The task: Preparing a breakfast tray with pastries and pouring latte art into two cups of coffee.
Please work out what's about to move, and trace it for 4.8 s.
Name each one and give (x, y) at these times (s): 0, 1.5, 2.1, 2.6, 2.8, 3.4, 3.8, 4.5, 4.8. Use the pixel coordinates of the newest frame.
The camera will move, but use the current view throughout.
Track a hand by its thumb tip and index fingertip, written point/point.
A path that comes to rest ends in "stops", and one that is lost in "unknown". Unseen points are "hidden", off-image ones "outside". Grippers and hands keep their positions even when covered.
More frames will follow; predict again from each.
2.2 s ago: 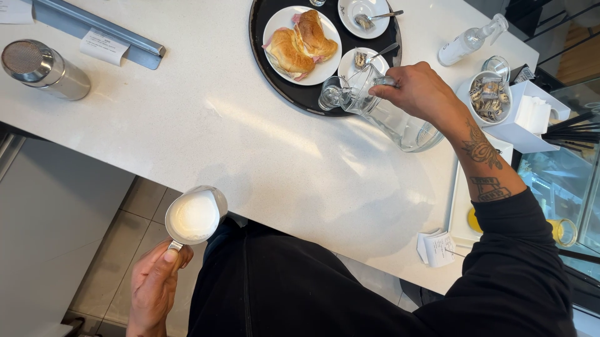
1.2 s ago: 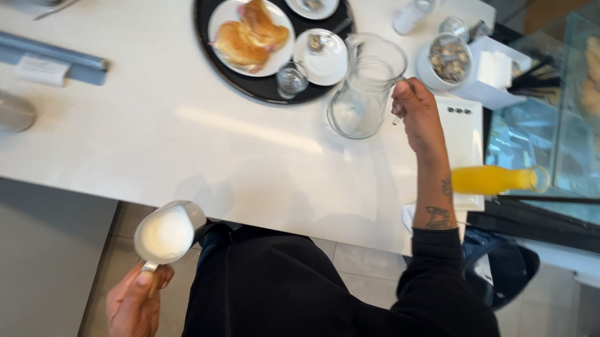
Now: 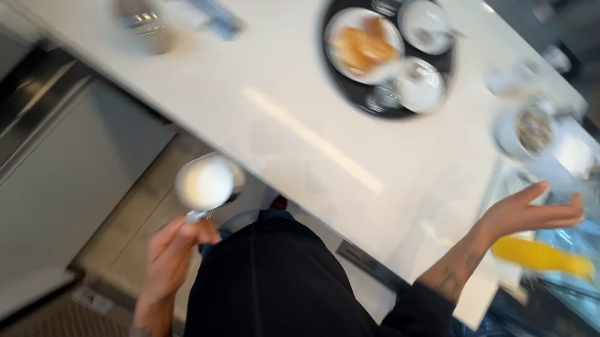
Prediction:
steel milk pitcher: (208, 183) (115, 143) (193, 97) (190, 100) (150, 114) (60, 174) (45, 182) (46, 186) (27, 219)
left hand: (184, 227)/(203, 238) (146, 161)/(92, 124) (213, 117)/(166, 76) (140, 160)/(117, 138) (76, 211)/(79, 203) outside outside outside outside
right hand: (544, 188)/(569, 195) (157, 173)/(149, 159) (206, 116)/(216, 115) (198, 115)/(214, 116) (164, 131)/(183, 126) (71, 189)/(89, 177) (58, 199)/(74, 183) (59, 203)/(75, 187) (45, 228)/(56, 207)

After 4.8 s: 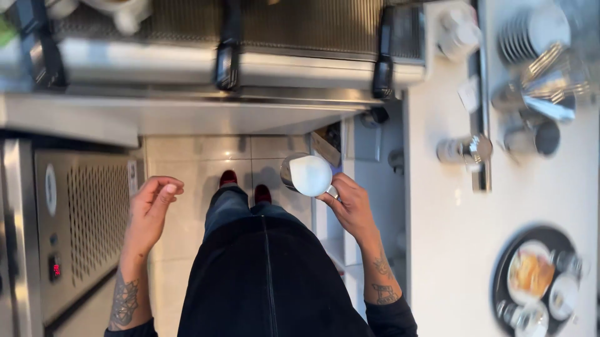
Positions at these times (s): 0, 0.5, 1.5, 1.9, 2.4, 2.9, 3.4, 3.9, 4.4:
steel milk pitcher: (307, 175) (108, 300) outside outside outside (174, 293) (183, 282) (199, 288) (247, 315)
white coffee cup: (75, 30) (75, 30) (75, 30) (75, 30) (75, 30) (75, 30) (76, 130) outside (137, 273)
left hand: (172, 186)/(179, 185) outside outside outside outside outside (14, 176)/(35, 189) outside outside/(111, 332)
right hand: (315, 196)/(333, 191) (131, 308)/(136, 286) outside outside outside (186, 314)/(200, 298) (193, 302)/(207, 289) (207, 309)/(220, 295) outside/(274, 325)

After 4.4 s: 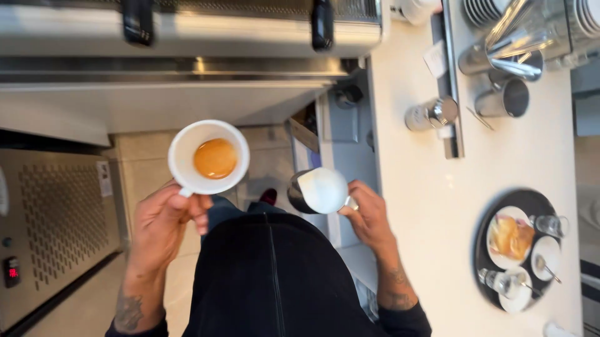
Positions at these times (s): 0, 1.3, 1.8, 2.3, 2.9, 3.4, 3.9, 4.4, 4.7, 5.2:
steel milk pitcher: (319, 191) (399, 193) (405, 188) (433, 185) (451, 188) (442, 217) (423, 207) (499, 217) (455, 195) (434, 201)
white coffee cup: (209, 157) (323, 166) (329, 171) (334, 173) (339, 174) (339, 174) (342, 175) (343, 176) (345, 179) (346, 181)
left hand: (177, 198)/(198, 201) (315, 223)/(311, 217) (324, 229)/(321, 218) (330, 235)/(322, 220) (335, 236)/(325, 221) (337, 237)/(327, 220) (339, 240)/(328, 220) (337, 244)/(328, 224) (340, 249)/(328, 227) (340, 253)/(331, 229)
right hand: (335, 209)/(344, 199) (430, 228)/(458, 204) (436, 222)/(468, 201) (471, 227)/(497, 201) (497, 240)/(508, 205) (485, 264)/(506, 225) (471, 246)/(481, 218) (524, 254)/(521, 218) (505, 235)/(499, 201) (486, 243)/(470, 220)

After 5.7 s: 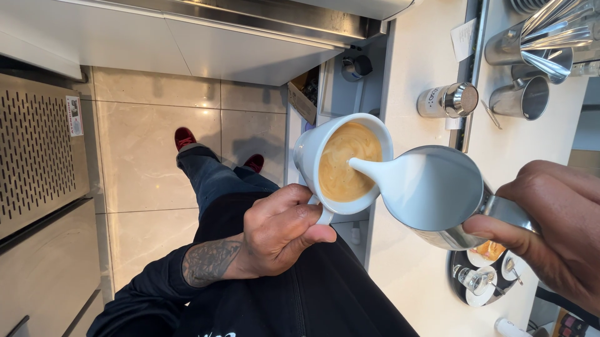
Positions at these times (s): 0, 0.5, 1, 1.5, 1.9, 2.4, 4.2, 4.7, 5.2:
steel milk pitcher: (436, 195) (440, 191) (455, 194) (444, 196) (445, 199) (471, 196) hidden hidden (546, 115)
white coffee cup: (346, 163) (345, 164) (343, 163) (346, 165) (348, 167) (347, 166) (358, 173) (364, 175) (369, 174)
left hand: (332, 243)/(323, 217) (329, 243)/(324, 215) (328, 244)/(323, 217) (329, 247)/(324, 218) (330, 248)/(325, 219) (326, 250)/(327, 227) (334, 255)/(333, 229) (340, 253)/(334, 222) (338, 245)/(341, 228)
right hand: (482, 235)/(495, 219) (501, 245)/(482, 216) (510, 242)/(497, 214) (502, 246)/(499, 209) (499, 247)/(502, 210) (526, 242)/(523, 215) unknown

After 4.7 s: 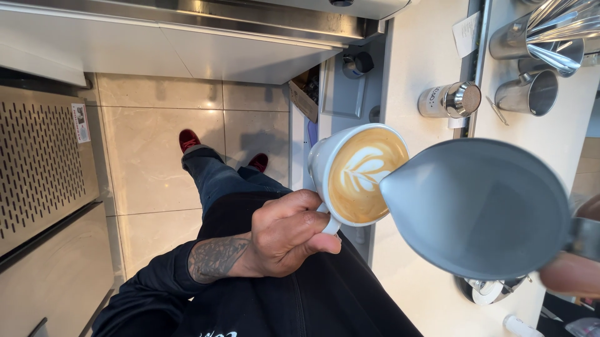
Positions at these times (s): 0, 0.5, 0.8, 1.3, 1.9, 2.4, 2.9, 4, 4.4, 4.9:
steel milk pitcher: hidden (553, 111) (429, 129) (413, 145) stops
white coffee cup: (361, 174) (367, 173) (370, 176) (380, 194) (454, 247) (516, 290) (563, 310) (569, 292) (547, 272) (534, 267)
left hand: (336, 253)/(331, 221) (334, 246)/(338, 228) (325, 235)/(334, 222) (324, 235)/(323, 233) (394, 270)/(379, 270) (458, 296)/(443, 281) (492, 288)/(484, 264) (438, 249)/(432, 240) (436, 248)/(431, 241) (444, 250)/(435, 241)

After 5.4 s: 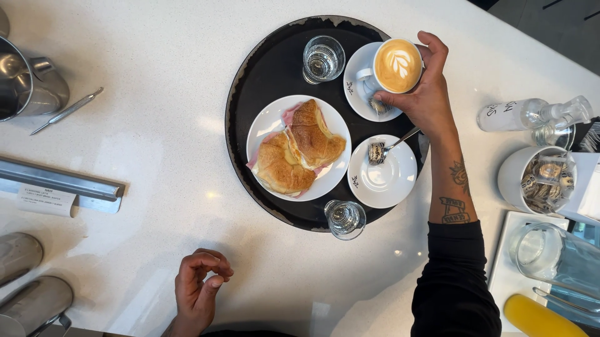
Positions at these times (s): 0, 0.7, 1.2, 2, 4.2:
left hand: (220, 274)/(217, 263) (234, 292)/(229, 293) outside outside outside
right hand: (374, 96)/(421, 34) (382, 106)/(437, 32) (131, 308)/(119, 299) outside outside

